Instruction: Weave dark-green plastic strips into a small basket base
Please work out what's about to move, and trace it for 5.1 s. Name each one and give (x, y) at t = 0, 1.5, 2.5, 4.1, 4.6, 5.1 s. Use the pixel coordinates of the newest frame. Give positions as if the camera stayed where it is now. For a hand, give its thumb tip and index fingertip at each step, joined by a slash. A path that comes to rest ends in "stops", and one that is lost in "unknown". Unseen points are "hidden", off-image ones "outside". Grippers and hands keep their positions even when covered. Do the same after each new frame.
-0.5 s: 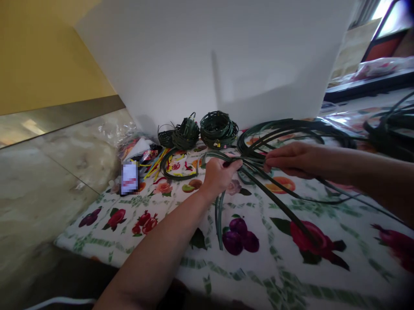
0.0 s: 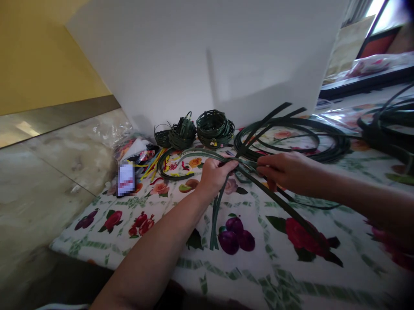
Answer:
dark-green plastic strip basket base: (239, 164) (244, 168) (252, 199) (240, 161) (223, 152) (229, 153)
long thin dark-green weaving strip: (291, 195) (278, 191) (291, 192) (281, 164) (253, 167) (244, 165)
left hand: (242, 161)/(237, 162) (250, 158)/(245, 166) (268, 201)/(259, 195) (243, 150)/(239, 154) (221, 141)/(219, 145) unknown
right hand: (258, 169)/(269, 179) (240, 170)/(260, 179) (253, 197)/(273, 204) unknown

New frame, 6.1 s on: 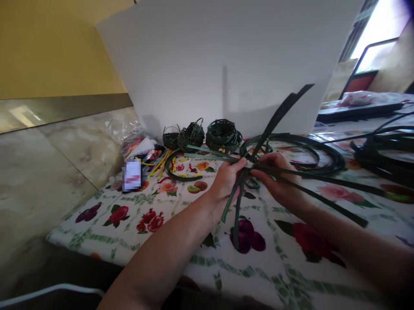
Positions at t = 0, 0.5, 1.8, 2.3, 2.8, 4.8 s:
dark-green plastic strip basket base: (250, 164) (247, 166) (255, 167) stops
long thin dark-green weaving strip: (260, 176) (258, 175) (282, 166) (291, 164) (273, 169) (263, 171)
left hand: (250, 156)/(246, 160) (248, 159)/(243, 161) (258, 160)/(253, 160) (258, 161)/(256, 162) (258, 162)/(254, 161) (268, 166)/(250, 164)
right hand: (251, 169)/(259, 165) (249, 174)/(253, 167) (267, 159)/(274, 163) (287, 163)/(287, 154) (267, 166)/(258, 164) (253, 164)/(278, 189)

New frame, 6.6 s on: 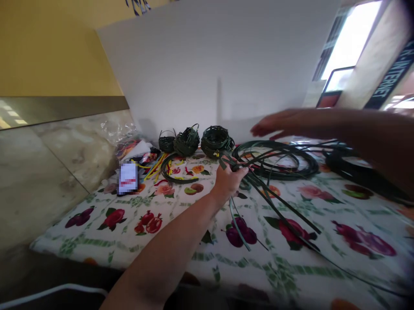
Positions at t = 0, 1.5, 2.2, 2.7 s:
dark-green plastic strip basket base: (245, 170) (238, 161) (237, 168) (243, 171)
long thin dark-green weaving strip: (275, 202) (245, 167) (242, 171) (249, 174)
left hand: (249, 168)/(240, 164) (240, 160)/(229, 156) (240, 167)/(230, 164) (244, 165)/(237, 169)

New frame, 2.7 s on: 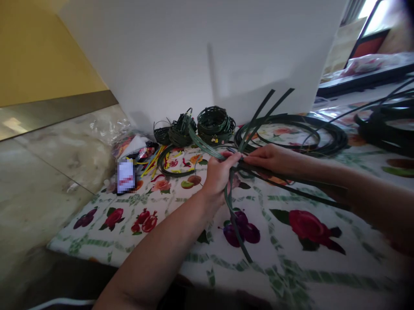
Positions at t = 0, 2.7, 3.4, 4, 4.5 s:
dark-green plastic strip basket base: (241, 158) (254, 187) (254, 181) (255, 181) (238, 159)
long thin dark-green weaving strip: (248, 161) (258, 167) (261, 163) (264, 159) hidden
left hand: (241, 151)/(233, 156) (241, 146)/(248, 154) (262, 166)/(253, 181) (263, 168)/(255, 179) (236, 146)/(235, 157)
right hand: (237, 160)/(261, 172) (256, 181)/(275, 187) (256, 176)/(274, 180) (260, 167)/(273, 170) unknown

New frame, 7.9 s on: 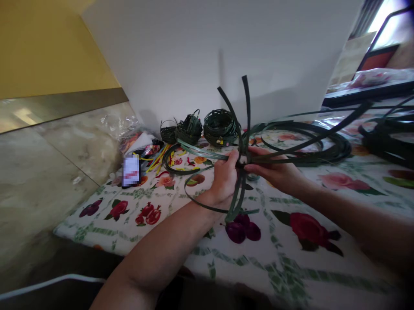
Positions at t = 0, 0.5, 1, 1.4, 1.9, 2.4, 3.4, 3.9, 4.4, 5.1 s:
dark-green plastic strip basket base: (243, 160) (243, 164) (243, 157) (248, 161) (251, 164) (251, 165) (259, 166) (268, 174) stops
long thin dark-green weaving strip: (265, 131) (264, 142) (269, 133) (274, 125) (272, 136) (272, 135) (277, 131) (270, 139) (275, 122) (268, 140)

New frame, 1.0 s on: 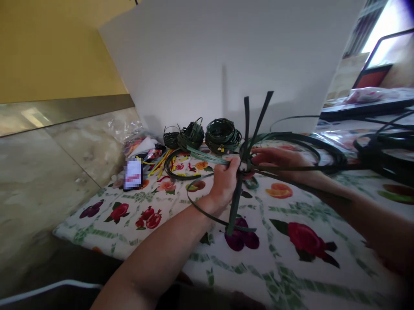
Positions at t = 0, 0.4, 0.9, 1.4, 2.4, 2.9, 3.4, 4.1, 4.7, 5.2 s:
dark-green plastic strip basket base: (244, 166) (249, 170) (251, 173) (252, 174) (259, 176) (267, 183) (267, 185) (265, 183) (259, 177) (258, 177)
long thin dark-green weaving strip: (269, 144) (273, 137) (272, 148) (271, 146) (276, 143) (270, 150) (274, 135) (268, 151) (278, 139) (274, 138)
left hand: (242, 153)/(240, 165) (249, 155)/(248, 168) (252, 158)/(251, 169) (255, 159)/(251, 170) (261, 162)/(258, 171) (271, 168)/(272, 174) (273, 170)/(268, 175) (270, 170)/(264, 173) (263, 164)/(253, 171) (263, 163)/(253, 171)

